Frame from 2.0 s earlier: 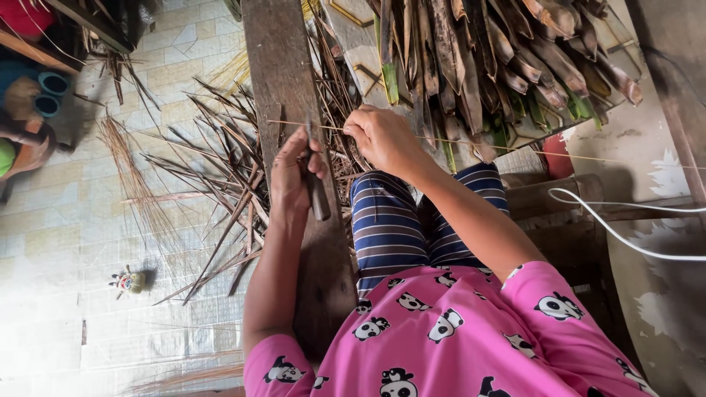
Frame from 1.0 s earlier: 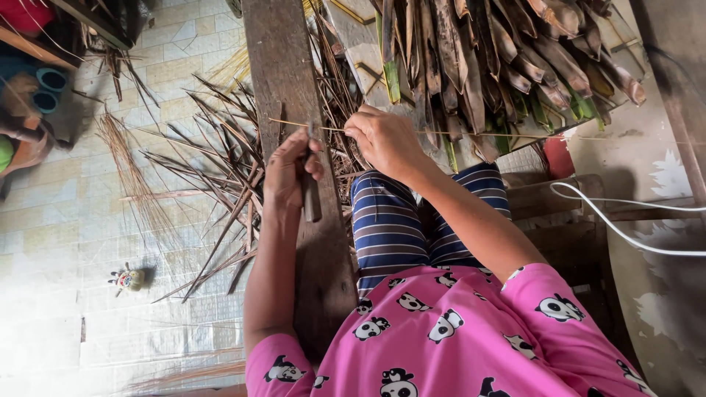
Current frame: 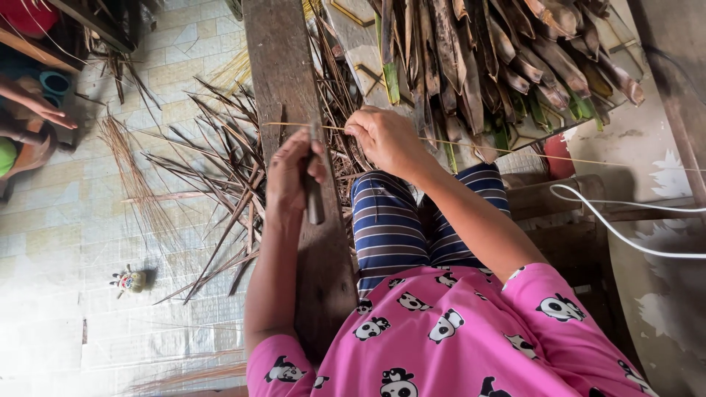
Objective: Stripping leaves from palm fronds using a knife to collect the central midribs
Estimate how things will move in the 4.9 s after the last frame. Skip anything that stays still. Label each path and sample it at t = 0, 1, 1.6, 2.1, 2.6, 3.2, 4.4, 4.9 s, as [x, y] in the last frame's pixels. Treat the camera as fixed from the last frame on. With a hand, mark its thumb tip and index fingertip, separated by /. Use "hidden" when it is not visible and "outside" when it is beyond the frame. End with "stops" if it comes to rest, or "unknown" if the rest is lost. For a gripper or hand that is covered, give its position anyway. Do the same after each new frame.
small knife: [313, 181] [234, 124] [293, 160] [119, 308] [240, 383] [266, 381] [274, 348] [271, 332]
thin palm midrib: [485, 147] [495, 135] [499, 103] [168, 162] [217, 364] [228, 358] hidden hidden
left hand: [303, 139]/[310, 129] [255, 127]/[251, 124] [317, 168]/[314, 158] [114, 302]/[120, 296] [235, 368]/[232, 373] [260, 359]/[255, 369] [274, 322]/[277, 333] [267, 310]/[273, 313]
right hand: [350, 127]/[351, 139] [356, 135]/[358, 142] [345, 149]/[346, 152] [388, 117]/[387, 128] [319, 248]/[295, 246] [276, 280]/[253, 243] [262, 234]/[264, 180] [263, 156]/[254, 125]

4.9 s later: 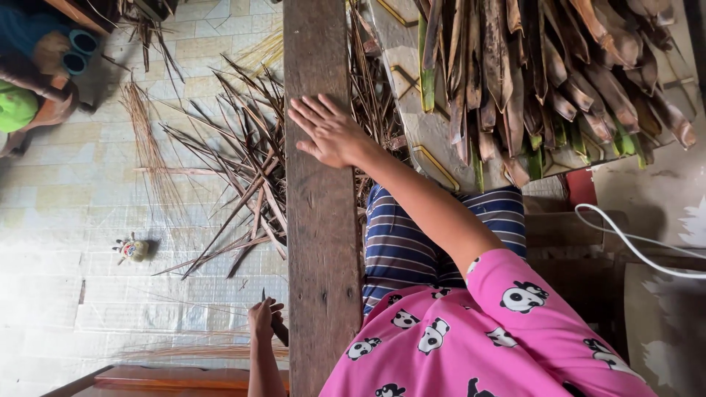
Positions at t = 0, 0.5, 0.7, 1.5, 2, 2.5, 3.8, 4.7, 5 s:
small knife: [272, 320] [274, 309] [274, 309] [287, 139] [324, 118] [329, 119] stops
dried brown palm leaflet: hidden hidden hidden hidden hidden hidden [561, 67] [601, 73] [565, 64]
left hand: [271, 297]/[277, 301] [273, 291]/[280, 291] [273, 291]/[280, 293] [283, 102]/[292, 101] [321, 88]/[326, 84] [331, 91]/[336, 96] [336, 91]/[342, 88] stops
right hand: [294, 142]/[288, 108] [276, 91]/[270, 60] [282, 66]/[288, 33] [338, 79]/[355, 55] [347, 154]/[339, 113] [511, 78]/[506, 52] [544, 153]/[555, 126] [597, 166]/[642, 117] [555, 176]/[587, 133]

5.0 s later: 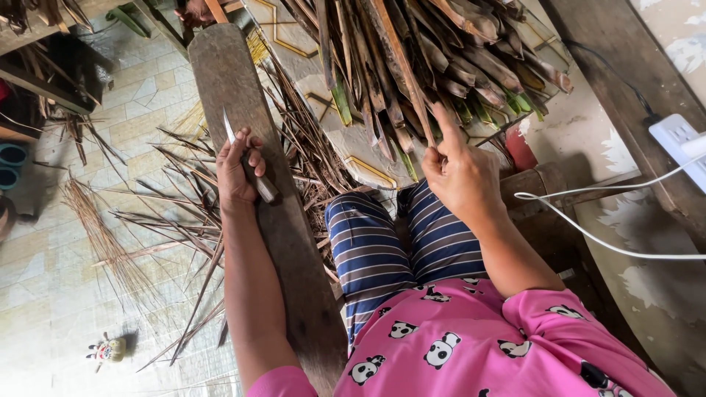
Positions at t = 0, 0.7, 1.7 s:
dried brown palm leaflet: [402, 61] [404, 59] [451, 42]
right hand: [435, 153]/[439, 111] [434, 149]/[427, 126] [466, 117]/[463, 83]

